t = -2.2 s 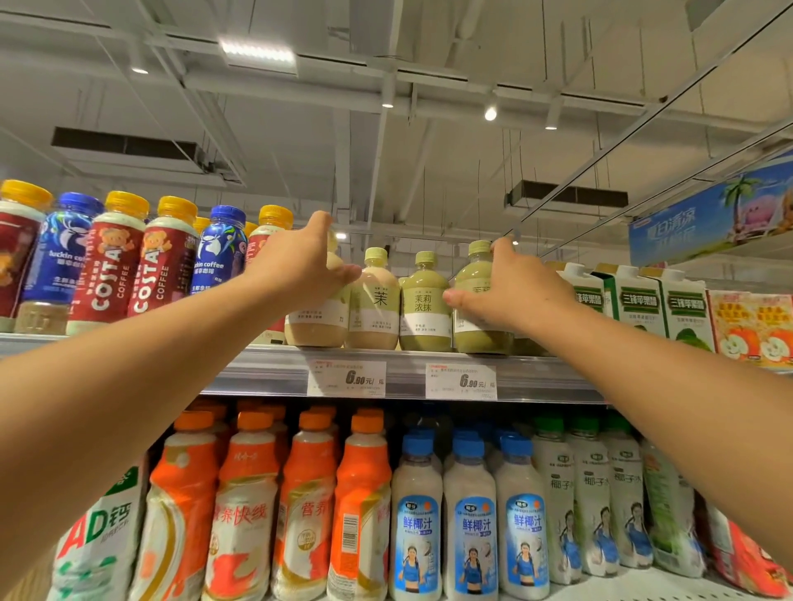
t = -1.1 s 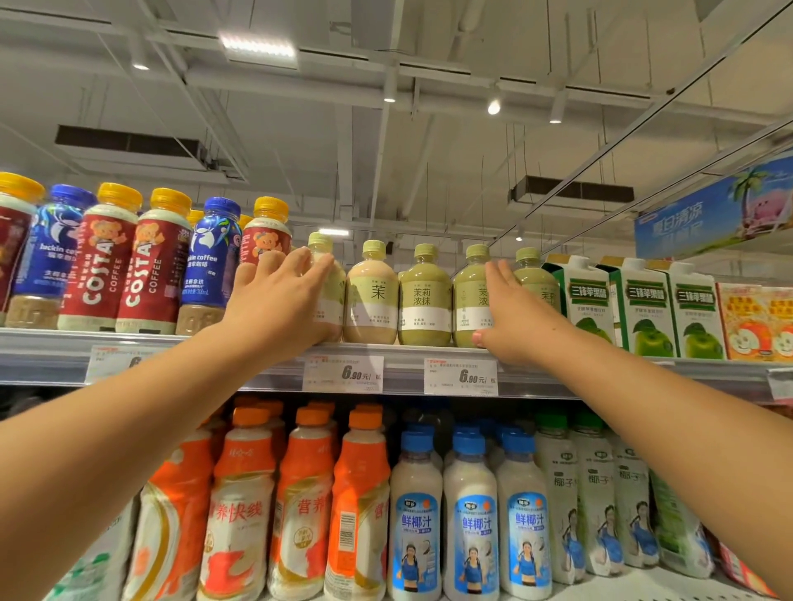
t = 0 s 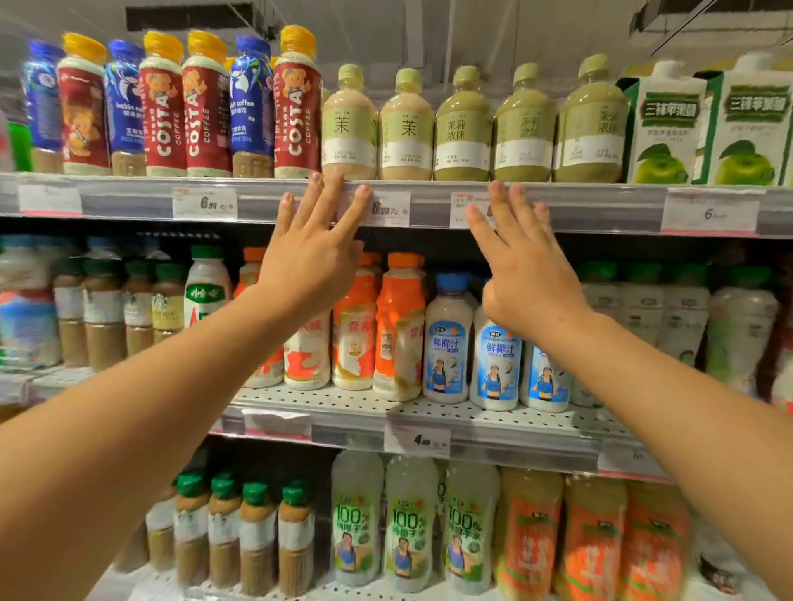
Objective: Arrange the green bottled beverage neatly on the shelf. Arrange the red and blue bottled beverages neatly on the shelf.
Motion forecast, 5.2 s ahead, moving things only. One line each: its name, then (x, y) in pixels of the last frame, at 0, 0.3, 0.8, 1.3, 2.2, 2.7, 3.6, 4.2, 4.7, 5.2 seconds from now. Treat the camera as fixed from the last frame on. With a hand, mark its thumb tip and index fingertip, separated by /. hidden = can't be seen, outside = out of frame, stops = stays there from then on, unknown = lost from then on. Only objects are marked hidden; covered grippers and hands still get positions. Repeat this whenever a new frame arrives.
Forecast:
red Costa coffee bottle with yellow cap: (83, 108) (83, 108) (83, 108) (83, 108) (83, 108) (83, 108) (118, 125) (97, 108) (43, 100) (161, 189)
left hand: (356, 241)/(360, 186) (307, 400)/(312, 346) (213, 462)/(253, 397) (160, 440)/(195, 376) (126, 399)/(167, 339) (81, 237)/(81, 161) (93, 72)/(87, 38) (92, 67)/(65, 14) outside (109, 120)/(125, 67)
right hand: (501, 280)/(478, 198) (463, 362)/(438, 290) (420, 477)/(403, 400) (405, 480)/(408, 411) (250, 449)/(264, 405) (197, 257)/(205, 214) (185, 194)/(206, 166) (187, 194)/(209, 164) (152, 188)/(183, 155) (94, 196)/(130, 166)

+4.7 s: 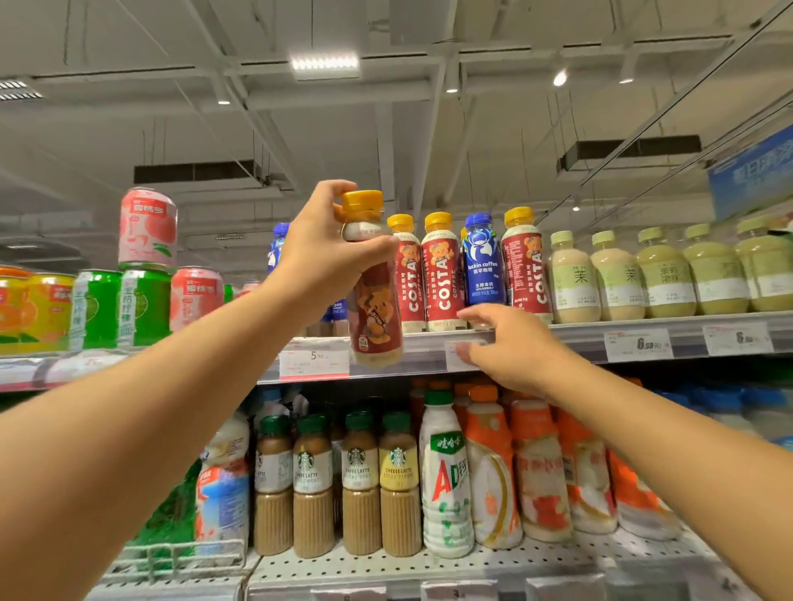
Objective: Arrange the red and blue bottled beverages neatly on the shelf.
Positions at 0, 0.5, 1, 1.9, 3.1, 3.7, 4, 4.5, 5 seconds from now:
red Costa coffee bottle with yellow cap: (372, 280) (533, 353) (597, 368) (616, 355) (493, 258) (485, 266) stops
blue Luckin coffee bottle: (484, 266) (484, 266) (484, 266) (505, 260) (318, 270) (324, 276) stops
left hand: (398, 234)/(361, 185) (554, 305)/(521, 259) (491, 248)/(479, 226) (532, 216)/(504, 184) (344, 223)/(312, 200) (354, 254)/(316, 219) (342, 288)/(314, 238) (344, 293)/(318, 257) (339, 312)/(318, 272)
right hand: (450, 346)/(455, 312) (524, 370)/(516, 337) (593, 379)/(579, 351) (610, 367)/(601, 337) (482, 263)/(490, 242) (468, 267)/(479, 256) (469, 265)/(490, 260) (463, 294)/(497, 270) (465, 302)/(493, 286)

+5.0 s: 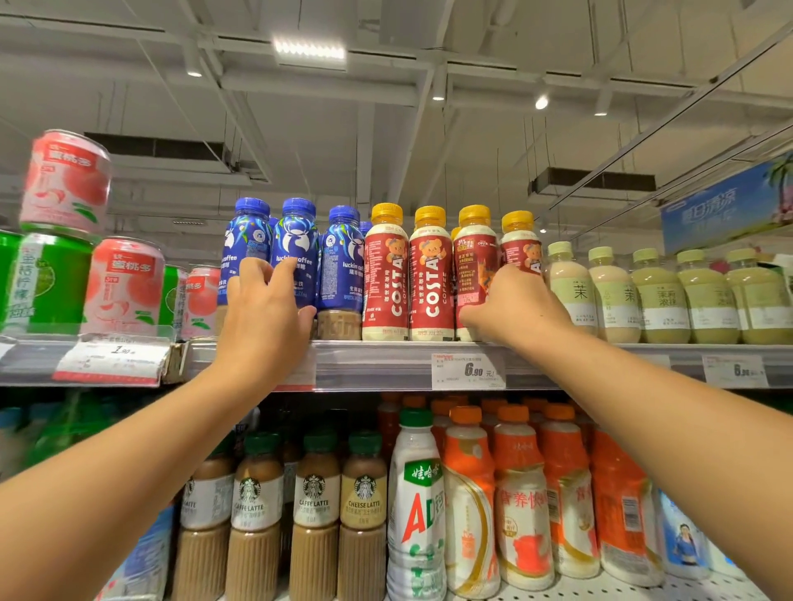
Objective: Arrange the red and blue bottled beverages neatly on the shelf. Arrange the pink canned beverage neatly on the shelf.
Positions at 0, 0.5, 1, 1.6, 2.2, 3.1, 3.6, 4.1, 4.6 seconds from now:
left hand: (308, 309)/(286, 260) (306, 310)/(283, 261) (304, 310)/(283, 262) (303, 310)/(282, 264) (305, 310)/(283, 265) (303, 310)/(280, 264) (296, 322)/(283, 293) (300, 405)/(303, 339) (82, 448)/(118, 349)
right hand: (455, 309)/(487, 294) (458, 298)/(482, 301) (461, 299)/(485, 310) (446, 301)/(497, 298) (470, 282)/(480, 301) (459, 301)/(492, 301) (463, 334)/(465, 320) (437, 440)/(434, 381) (371, 451)/(367, 370)

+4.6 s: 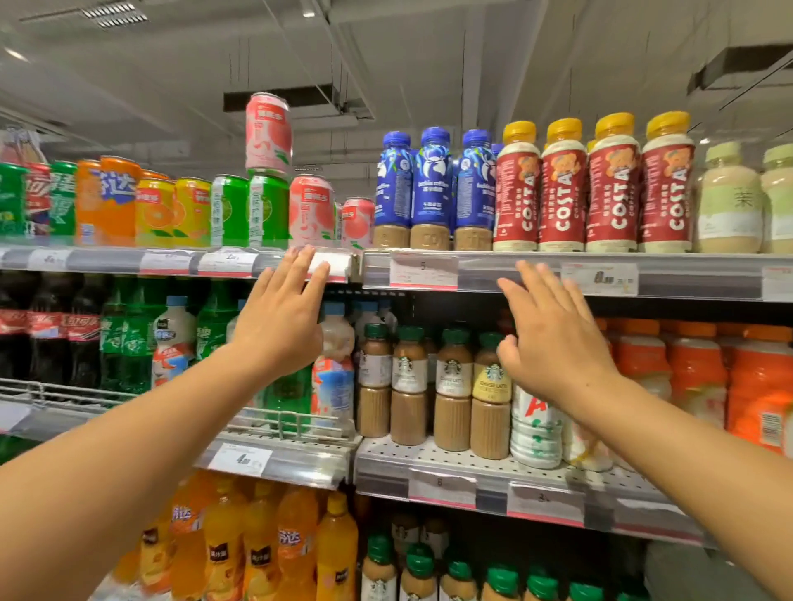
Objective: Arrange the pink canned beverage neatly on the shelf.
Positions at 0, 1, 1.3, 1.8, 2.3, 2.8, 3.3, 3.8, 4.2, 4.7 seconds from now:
pink peach drink can: (269, 133) (269, 133) (269, 133) (269, 133) (269, 133) (269, 133) (268, 135) (266, 134) (273, 96) (337, 170)
left hand: (309, 320)/(322, 256) (280, 336)/(304, 264) (211, 322)/(241, 258) (173, 320)/(198, 258) (195, 308)/(214, 258) (212, 287)/(217, 259) (187, 291)/(209, 265) (226, 288)/(214, 266) (229, 288)/(214, 266) (238, 279)/(242, 264)
right hand: (506, 338)/(503, 275) (343, 326)/(330, 260) (343, 325)/(329, 258) (347, 328)/(336, 261) (297, 315)/(304, 264) (288, 218)/(298, 214) (241, 122)/(300, 107) (234, 133)/(281, 109) (242, 94)/(287, 54) (313, 165)/(353, 124)

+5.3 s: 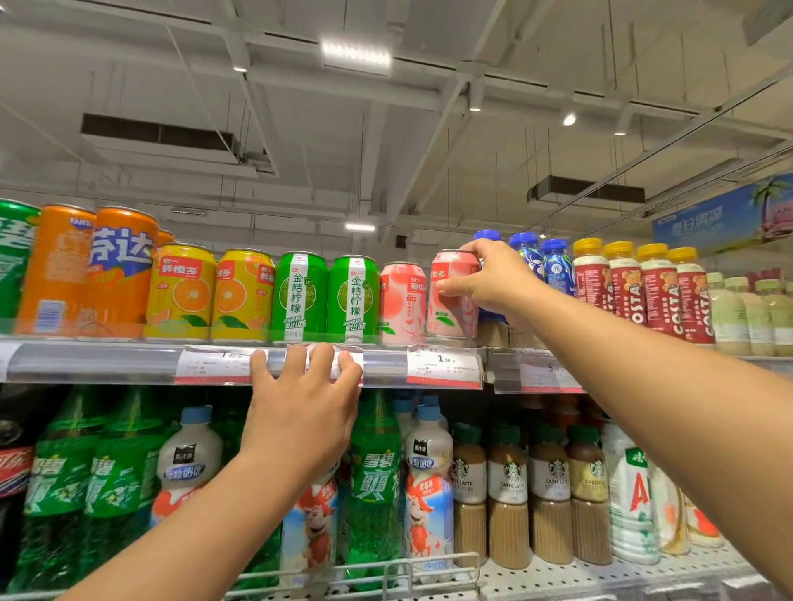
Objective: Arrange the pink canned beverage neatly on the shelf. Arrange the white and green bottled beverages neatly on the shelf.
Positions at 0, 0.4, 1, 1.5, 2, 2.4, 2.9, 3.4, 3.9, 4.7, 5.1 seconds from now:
white strawberry milk bottle with blue cap: (187, 471) (187, 471) (187, 471) (187, 471) (187, 471) (187, 471) (187, 471) (187, 471) (190, 511) (212, 515) (223, 505)
left hand: (340, 401)/(332, 366) (340, 399)/(334, 365) (341, 402)/(334, 366) (342, 404)/(335, 367) (340, 408)/(337, 355) (258, 429)/(283, 364) outside/(182, 572) outside (207, 439)/(202, 390) (236, 522)/(224, 468) (254, 478)/(226, 440)
right hand: (433, 287)/(455, 258) (435, 301)/(456, 285) (445, 300)/(446, 272) (440, 304)/(447, 276) (431, 343)/(427, 290) (429, 446)/(408, 372) outside/(381, 515) outside/(385, 555) outside/(393, 547) outside/(395, 550) outside/(332, 505)

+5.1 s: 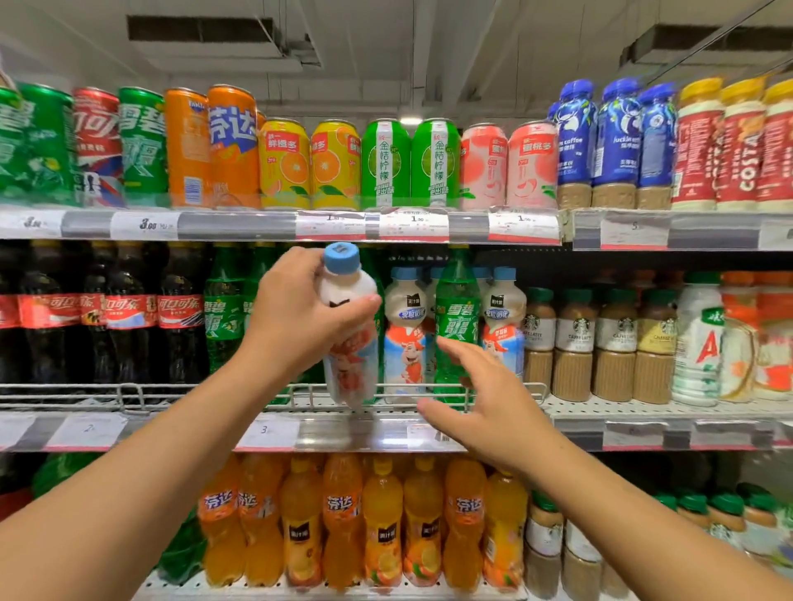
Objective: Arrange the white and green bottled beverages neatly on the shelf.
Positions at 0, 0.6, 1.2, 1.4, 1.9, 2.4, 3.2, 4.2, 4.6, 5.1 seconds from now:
white strawberry milk bottle with blue cap: (348, 326) (539, 450) (626, 441) (639, 449) (641, 468) (648, 473) (613, 470) (452, 308) (437, 337) (440, 334)
green Sprite bottle with yellow cap: (456, 320) (456, 320) (462, 331) (461, 331) (470, 326) (489, 326) (480, 312) (297, 405) (278, 418) (286, 411)
left hand: (376, 297)/(350, 272) (556, 397)/(522, 393) (488, 275)/(456, 263) (489, 284)/(455, 264) (501, 291)/(471, 251) (528, 305)/(513, 251) (514, 289)/(477, 220) (331, 362)/(285, 309) (308, 373)/(269, 327) (316, 369)/(271, 319)
right hand: (413, 401)/(431, 328) (509, 448)/(507, 394) (566, 437)/(578, 403) (577, 447)/(587, 408) (581, 468)/(587, 422) (588, 475)/(596, 429) (566, 472)/(574, 403) (437, 309)/(465, 256) (426, 329)/(458, 286) (441, 319)/(464, 288)

